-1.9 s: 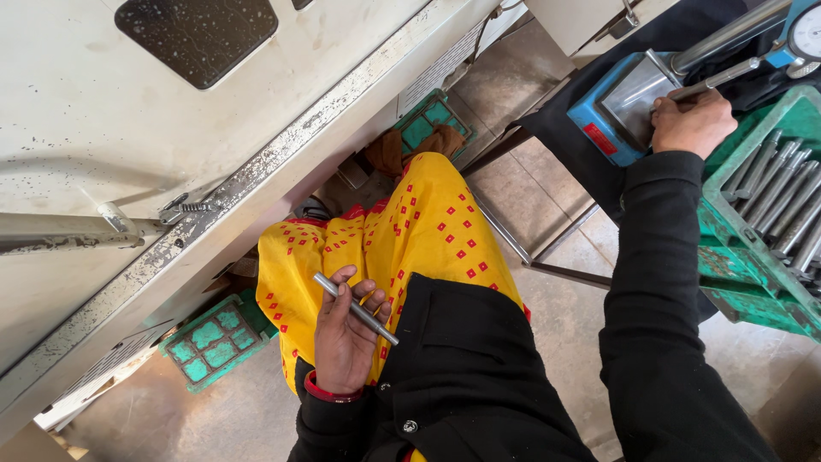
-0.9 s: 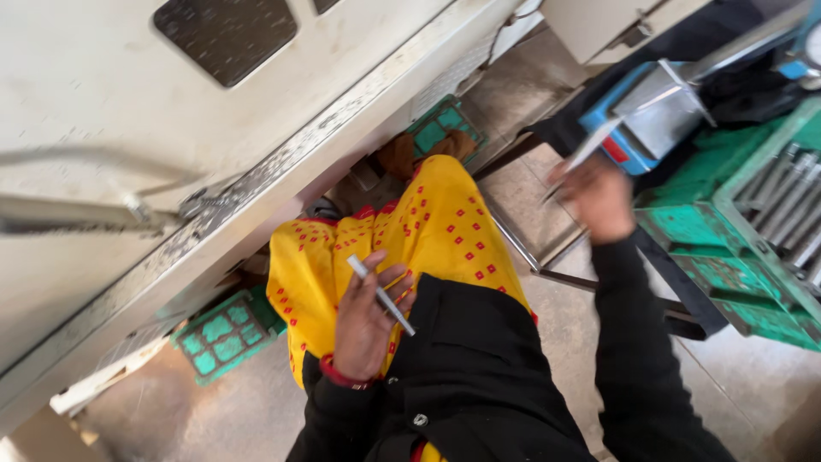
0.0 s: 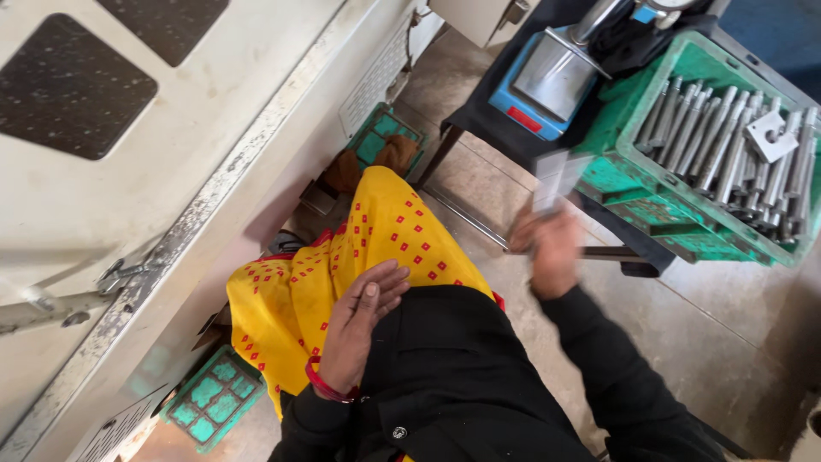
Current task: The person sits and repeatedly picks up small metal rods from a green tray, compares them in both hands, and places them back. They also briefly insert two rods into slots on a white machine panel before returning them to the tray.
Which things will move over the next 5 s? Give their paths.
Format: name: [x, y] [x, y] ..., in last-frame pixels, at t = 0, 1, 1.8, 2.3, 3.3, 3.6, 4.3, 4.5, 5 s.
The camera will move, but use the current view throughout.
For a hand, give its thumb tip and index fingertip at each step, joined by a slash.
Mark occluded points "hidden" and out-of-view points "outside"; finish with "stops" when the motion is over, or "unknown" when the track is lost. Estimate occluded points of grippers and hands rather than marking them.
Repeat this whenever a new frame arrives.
polished steel rod: [545, 190] hidden [391, 254] [361, 269] [304, 320] [297, 329] [307, 332] [308, 334] [329, 294]
polished steel rod: [564, 184] hidden [403, 248] [373, 263] [320, 289] [313, 290] [321, 291] [318, 301] [317, 288]
flat metal snap gauge: [771, 136] [628, 142] [326, 282] [329, 303] [268, 341] [263, 351] [266, 362] [270, 361] [280, 354]
left hand: [371, 284]/[394, 266] [387, 278]/[408, 264] [311, 291]/[343, 272] [323, 282]/[345, 272] [275, 308]/[295, 298] [274, 315]/[291, 301] [274, 321]/[296, 307] [275, 322]/[297, 307] [278, 325]/[296, 315]
right hand: [538, 218]/[523, 220] [612, 177]/[605, 179] [376, 266]/[384, 270] [369, 293]/[361, 290] [327, 319]/[306, 306] [315, 323]/[302, 314] [323, 322]/[318, 318] [323, 328]/[316, 323] [322, 322]/[330, 310]

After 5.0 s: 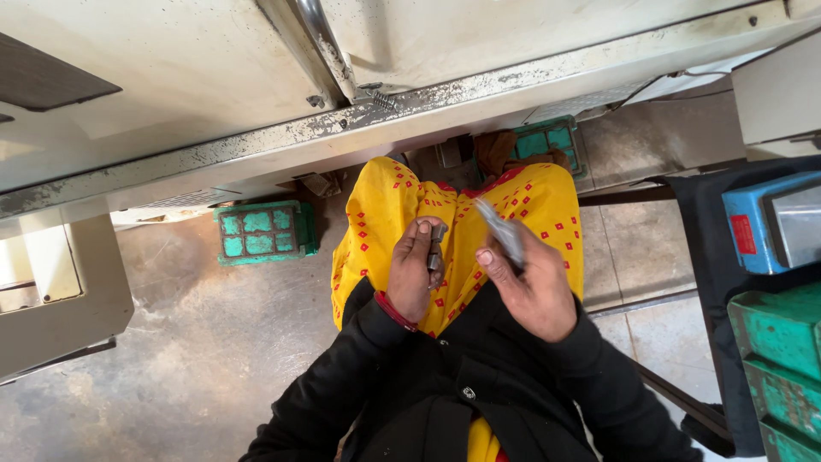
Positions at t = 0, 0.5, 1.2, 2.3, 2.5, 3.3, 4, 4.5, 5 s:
polished steel rod: [505, 241] [454, 255] [456, 260] [451, 275] [460, 279] outside outside outside hidden
polished steel rod: [500, 228] [470, 234] [473, 246] [472, 254] [475, 262] outside outside outside hidden
flat metal snap gauge: [436, 249] [446, 254] [448, 259] [455, 262] [451, 258] outside outside hidden hidden
left hand: [424, 222]/[442, 227] [437, 227]/[458, 233] [439, 231]/[460, 236] [443, 242]/[461, 252] [434, 233]/[451, 242] [486, 240]/[497, 222] [508, 255]/[520, 246] [436, 258]/[447, 248] [455, 256]/[466, 247]
right hand: [482, 256]/[490, 252] [468, 260]/[467, 251] [469, 265]/[474, 255] [443, 299]/[448, 265] [447, 289]/[466, 280] outside outside outside unknown

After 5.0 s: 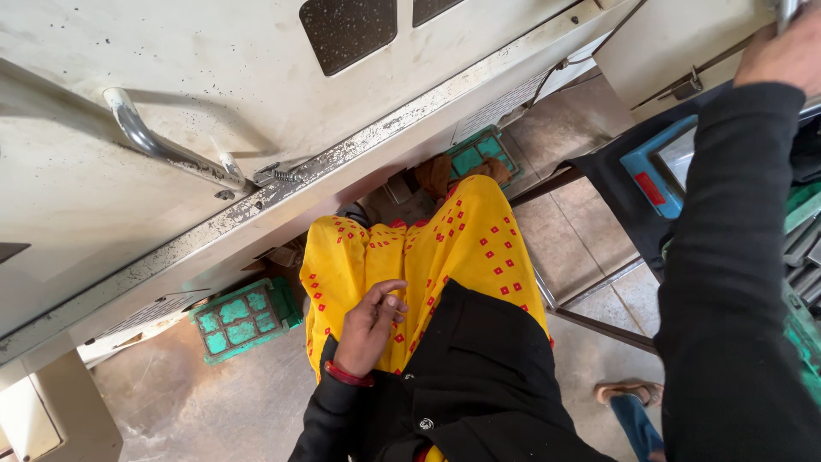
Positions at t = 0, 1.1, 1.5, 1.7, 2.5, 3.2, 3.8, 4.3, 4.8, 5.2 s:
polished steel rod: hidden [396, 297] [392, 302] [414, 291] [395, 304] [415, 306] [385, 305] [380, 317] [374, 319] [389, 319]
polished steel rod: hidden [421, 279] [417, 286] [422, 288] [409, 294] [418, 294] [402, 295] [397, 292] [388, 297] [399, 299]
small notched metal gauge: hidden [385, 296] [394, 300] [389, 292] [388, 299] [368, 300] [375, 307] [384, 312] [374, 313] [375, 304]
left hand: [392, 300]/[401, 286] [366, 279]/[384, 276] [374, 277]/[391, 278] [370, 272]/[389, 274] [369, 278]/[387, 282] [352, 282]/[368, 280] [355, 287]/[376, 284] [361, 284]/[384, 289] [351, 291]/[376, 293] [353, 290]/[377, 294]

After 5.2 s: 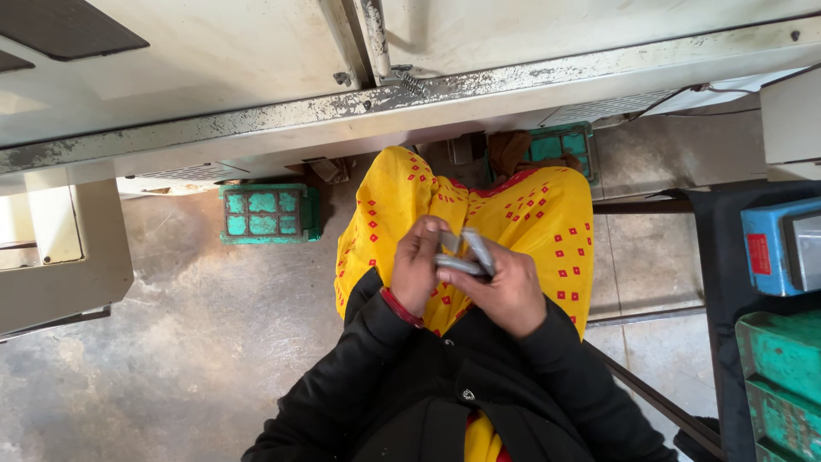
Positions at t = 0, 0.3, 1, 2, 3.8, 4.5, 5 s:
polished steel rod: [462, 266] [462, 232] [452, 269] [458, 268] hidden hidden hidden
polished steel rod: [480, 252] [472, 236] [467, 244] [479, 258] hidden hidden hidden
small notched metal gauge: [448, 246] [443, 253] [457, 262] [452, 262] [465, 258] [477, 252] [534, 260]
left hand: [433, 224]/[451, 238] [430, 231]/[449, 240] [445, 234]/[461, 251] [445, 228]/[459, 246] [469, 233]/[476, 250] [481, 233]/[487, 240] [528, 261]/[542, 244]
right hand: [444, 276]/[466, 260] [460, 259]/[461, 224] [451, 280]/[463, 243] [453, 280]/[454, 271] outside unknown

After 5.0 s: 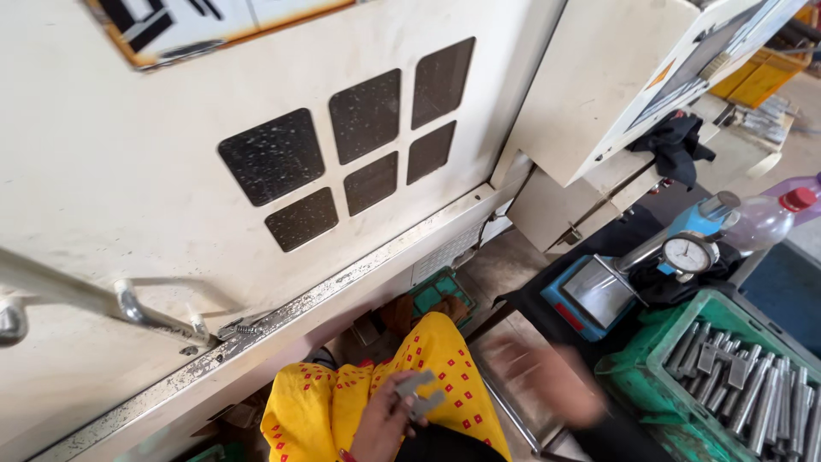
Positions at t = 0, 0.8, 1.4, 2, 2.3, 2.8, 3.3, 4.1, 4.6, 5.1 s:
small notched metal gauge: [419, 391] [601, 180] [607, 180] stops
dull grey steel rod: hidden hidden hidden hidden hidden hidden hidden [798, 375] [796, 371] [664, 407]
left hand: [409, 398]/[413, 376] [342, 428]/[355, 414] [339, 418]/[354, 406] [343, 418]/[360, 406] [336, 424]/[351, 412] [336, 423]/[352, 412] [335, 425]/[350, 414] [335, 425]/[351, 415] [335, 425]/[351, 414] [321, 437]/[337, 424]
right hand: [511, 371]/[489, 348] [612, 177]/[625, 173] [555, 221]/[565, 204] [698, 358]/[727, 353] [718, 371]/[731, 371] [754, 402]/[797, 399] [767, 388]/[808, 398] [781, 384]/[802, 390] [776, 367]/[792, 369] unknown

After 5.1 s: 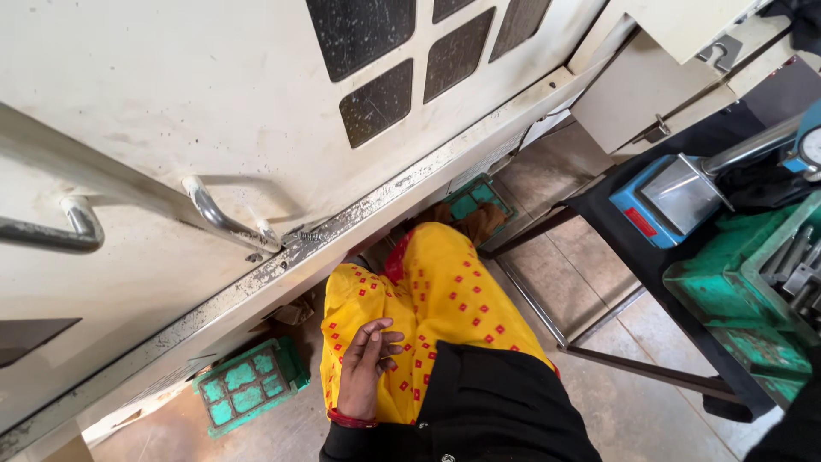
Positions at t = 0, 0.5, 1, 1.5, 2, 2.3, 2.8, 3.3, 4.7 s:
dull grey steel rod: [731, 312] [558, 350] [357, 393] [357, 352] [258, 354] [260, 363] [250, 294] outside outside
dull grey steel rod: hidden hidden [377, 403] [370, 349] [258, 348] [263, 351] [259, 280] [236, 163] [228, 159]
left hand: [374, 334]/[388, 323] [433, 322]/[448, 317] [333, 377]/[360, 347] [349, 339]/[360, 315] [226, 351]/[234, 331] [234, 350]/[241, 321] [255, 312]/[236, 277] outside outside

